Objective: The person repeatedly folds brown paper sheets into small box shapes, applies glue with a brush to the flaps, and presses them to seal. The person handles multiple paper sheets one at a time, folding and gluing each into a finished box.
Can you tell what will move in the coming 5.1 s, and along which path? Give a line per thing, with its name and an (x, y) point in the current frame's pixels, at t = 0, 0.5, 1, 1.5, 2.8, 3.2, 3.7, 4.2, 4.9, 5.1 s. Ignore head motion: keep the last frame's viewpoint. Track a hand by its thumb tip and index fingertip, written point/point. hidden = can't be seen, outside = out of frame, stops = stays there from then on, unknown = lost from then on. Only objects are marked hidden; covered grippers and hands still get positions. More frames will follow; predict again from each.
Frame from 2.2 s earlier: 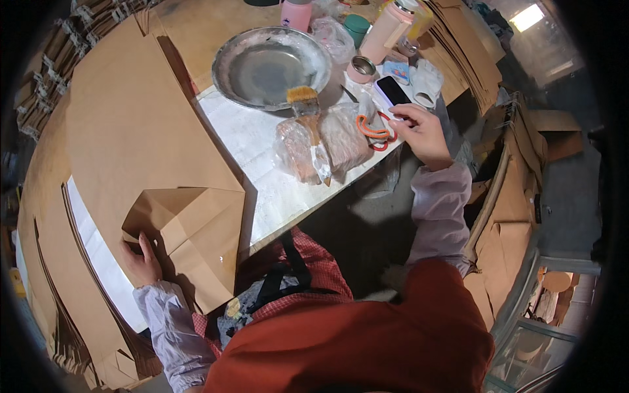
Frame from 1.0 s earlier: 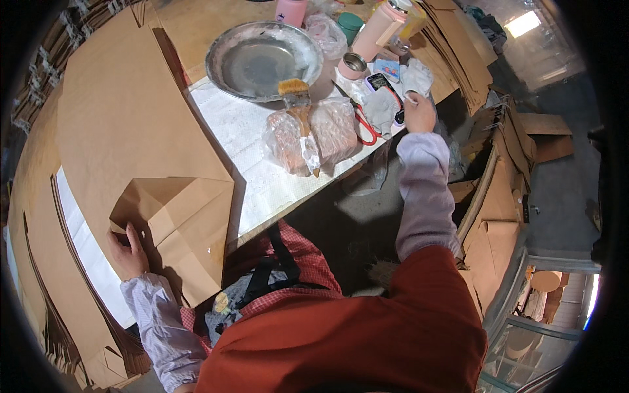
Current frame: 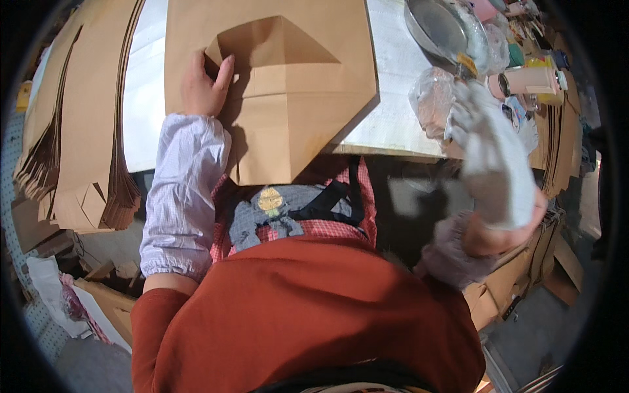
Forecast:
white work glove: (493, 157) (343, 120) (403, 145) (342, 161) (537, 172) (530, 137) stops
brown paper bag: (275, 49) (274, 66) (276, 74) (273, 82) (281, 4) (272, 7) (261, 33) (256, 44) (252, 39) (253, 39)
left hand: (232, 57)/(214, 56) (239, 50)/(216, 60) (236, 49)/(215, 52) (230, 43)/(206, 51) (218, 50)/(205, 54) (217, 52)/(205, 59) (203, 73)/(204, 67) (235, 121)/(210, 75) (229, 58)/(213, 44) (221, 67)/(216, 51)
right hand: (503, 158)/(520, 137) (314, 151)/(306, 134) (380, 149)/(383, 131) (329, 178)/(318, 174) (552, 182)/(556, 166) (528, 153)/(533, 142) (321, 63)/(318, 46) (282, 121)/(288, 68) (238, 79)/(228, 51) (232, 71)/(228, 56)

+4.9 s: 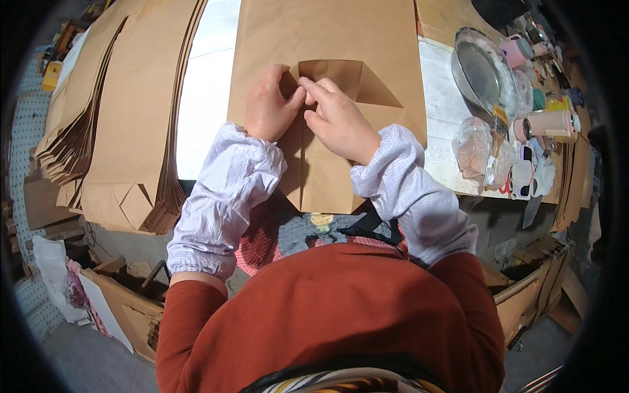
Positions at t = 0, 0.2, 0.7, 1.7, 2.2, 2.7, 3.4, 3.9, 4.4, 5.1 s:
glue brush with wrapped handle: (497, 142) (497, 142) (497, 142) (497, 142) (497, 142) (501, 148) (498, 86) (515, 111) (344, 110) (409, 134)
brown paper bag: (326, 74) (329, 74) (330, 75) (327, 79) (331, 70) (337, 69) (336, 65) (345, 66) (325, 79) (323, 88)
left hand: (302, 87)/(286, 70) (295, 95)/(289, 78) (301, 73)/(302, 60) (268, 133)/(279, 106) (291, 126)/(286, 114) (285, 166)/(283, 121) (271, 177)/(273, 131) (297, 179)/(296, 89) (306, 171)/(298, 79) (308, 165)/(302, 94)
right hand: (312, 111)/(303, 81) (309, 103)/(304, 87) (310, 117)/(317, 111) (402, 140)/(400, 126) (375, 125)/(385, 120) (494, 164)/(497, 143) (499, 75)/(504, 86) (518, 110)/(515, 105) (337, 100)/(337, 108) (409, 121)/(411, 131)

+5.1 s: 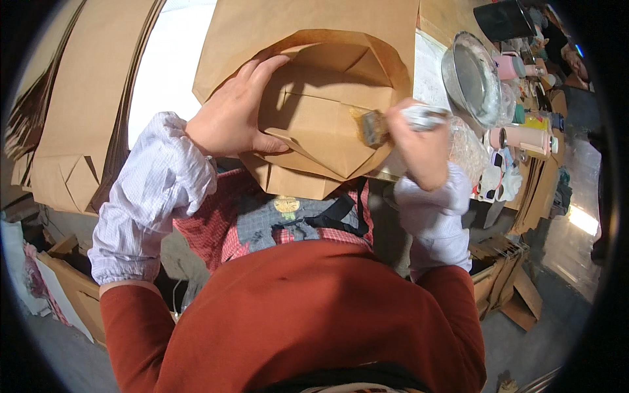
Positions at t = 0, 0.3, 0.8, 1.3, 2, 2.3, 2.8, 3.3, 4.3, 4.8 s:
glue brush with wrapped handle: (395, 123) (350, 108) (419, 96) (317, 96) (368, 55) (362, 59) (354, 61) (352, 61) (339, 203) (295, 184)
brown paper bag: (310, 59) (307, 56) (305, 60) (312, 57) (312, 63) (306, 71) (299, 76) (297, 77) (318, 76) (310, 73)
left hand: (278, 142)/(283, 62) (266, 141)/(252, 108) (267, 90)/(260, 88) (268, 73)/(255, 65) (287, 85)/(284, 84) (244, 67)/(229, 36) (244, 116)/(234, 71) (232, 117)/(212, 53) (274, 93)/(275, 56) (271, 77)/(278, 62)
right hand: (399, 109)/(398, 120) (352, 120)/(348, 100) (414, 85)/(411, 80) (307, 87)/(310, 98) (401, 66)/(380, 51) (392, 68)/(368, 57) (385, 64)/(359, 55) (382, 65)/(358, 57) (336, 206)/(337, 194) (296, 189)/(288, 178)

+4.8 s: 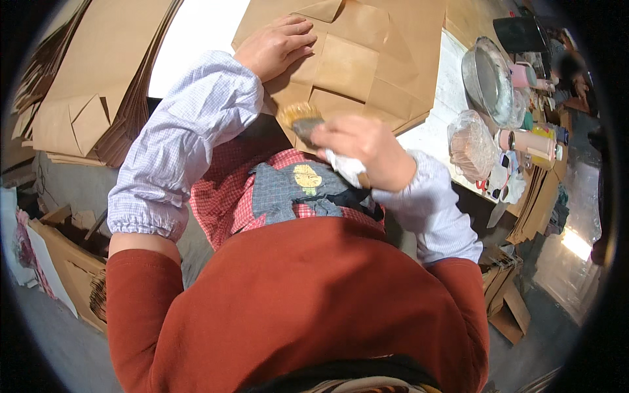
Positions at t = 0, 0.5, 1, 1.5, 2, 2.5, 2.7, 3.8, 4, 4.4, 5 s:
glue brush with wrapped handle: (326, 145) (360, 180) (411, 41) (350, 13) (487, 134) stops
brown paper bag: (344, 49) (342, 64) (338, 37) (341, 30) (342, 29) (338, 29) (336, 39) (338, 45) (335, 44) (332, 48) (339, 34)
left hand: (306, 48)/(313, 35) (303, 48)/(313, 34) (302, 52)/(314, 38) (305, 57)/(295, 46) (293, 53)/(291, 41) (277, 28)/(280, 21) (269, 42)/(280, 38) (271, 92)/(276, 81) (289, 65)/(278, 62) (311, 45)/(282, 45) (300, 88)/(302, 36)
right hand: (324, 154)/(319, 140) (355, 179)/(359, 169) (406, 35)/(407, 36) (346, 6)/(349, 15) (479, 144)/(486, 128) (394, 72)/(394, 64) (402, 90)/(395, 76) (381, 129)/(389, 120) (380, 97)/(389, 99) (379, 70)/(395, 86) (335, 104)/(366, 61)

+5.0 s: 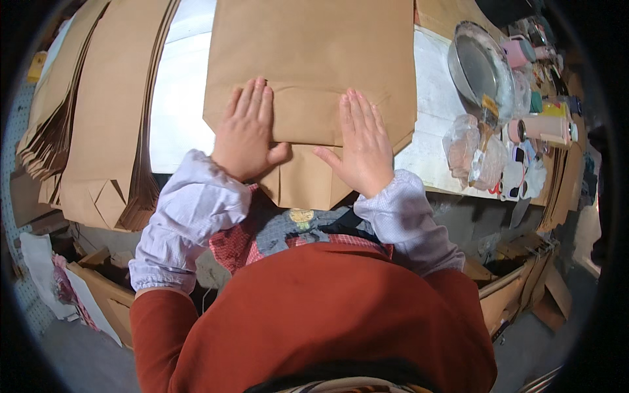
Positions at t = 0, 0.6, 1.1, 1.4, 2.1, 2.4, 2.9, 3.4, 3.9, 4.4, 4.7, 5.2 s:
brown paper bag: (311, 67) (311, 32) (303, 29) (310, 30) (123, 84) (94, 100) (113, 112) stops
brown paper bag: (307, 179) (307, 179) (307, 179) (307, 179) (307, 179) (301, 23) (311, 59) (315, 80) (314, 85) (315, 95) stops
left hand: (280, 138)/(269, 86) (334, 124)/(333, 102) (264, 118)/(234, 72) (261, 101)/(222, 67) (156, 114)/(152, 98) (97, 193)/(96, 176) (177, 157)/(179, 127) (271, 91)/(260, 76) (275, 136)/(279, 97) (278, 147)/(259, 92) stops
right hand: (317, 146)/(336, 95) (373, 121)/(393, 81) (324, 152)/(328, 99) (324, 151)/(329, 98) (364, 117)/(358, 98) (354, 106)/(347, 96) (377, 108)/(381, 88) (366, 101)/(377, 85) (345, 132)/(337, 96) (349, 159)/(369, 106) (313, 196)/(327, 137) (306, 219)/(296, 178)

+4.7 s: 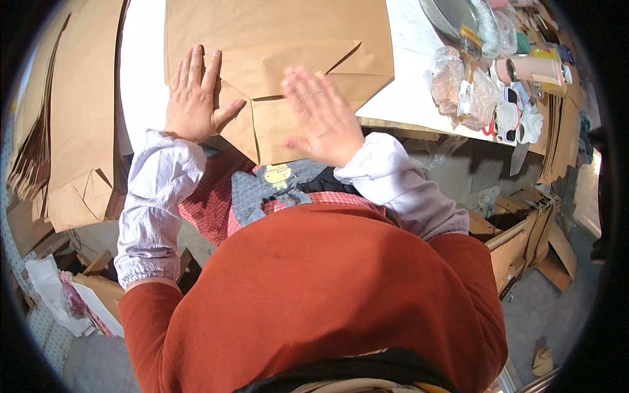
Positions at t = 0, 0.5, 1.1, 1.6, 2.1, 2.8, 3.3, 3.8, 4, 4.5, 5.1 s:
glue brush with wrapped handle: (469, 69) (469, 69) (469, 69) (469, 69) (469, 69) (469, 69) (469, 69) (469, 69) (469, 69) (470, 76) (481, 41)
brown paper bag: (277, 49) (278, 50) (270, 28) (268, 28) (271, 23) (267, 29) (269, 21) (271, 18) (270, 18) (277, 14) (268, 12)
left hand: (242, 100)/(216, 50) (241, 99)/(216, 50) (240, 100)/(208, 53) (256, 34)/(231, 13) (225, 26)/(233, 19) (261, 72)/(260, 73) (210, 89)/(215, 67) (212, 111)/(229, 75) (229, 87)/(227, 70) (241, 120)/(221, 68) (223, 146)/(207, 48)
right hand: (283, 147)/(289, 82) (277, 173)/(258, 128) (304, 102)/(314, 40) (337, 32)/(333, 23) (226, 60)/(237, 57) (308, 94)/(306, 73) (364, 72)/(344, 40) (343, 99)/(344, 89) (329, 65)/(338, 59) (475, 103)/(469, 73) (490, 42)/(485, 33)

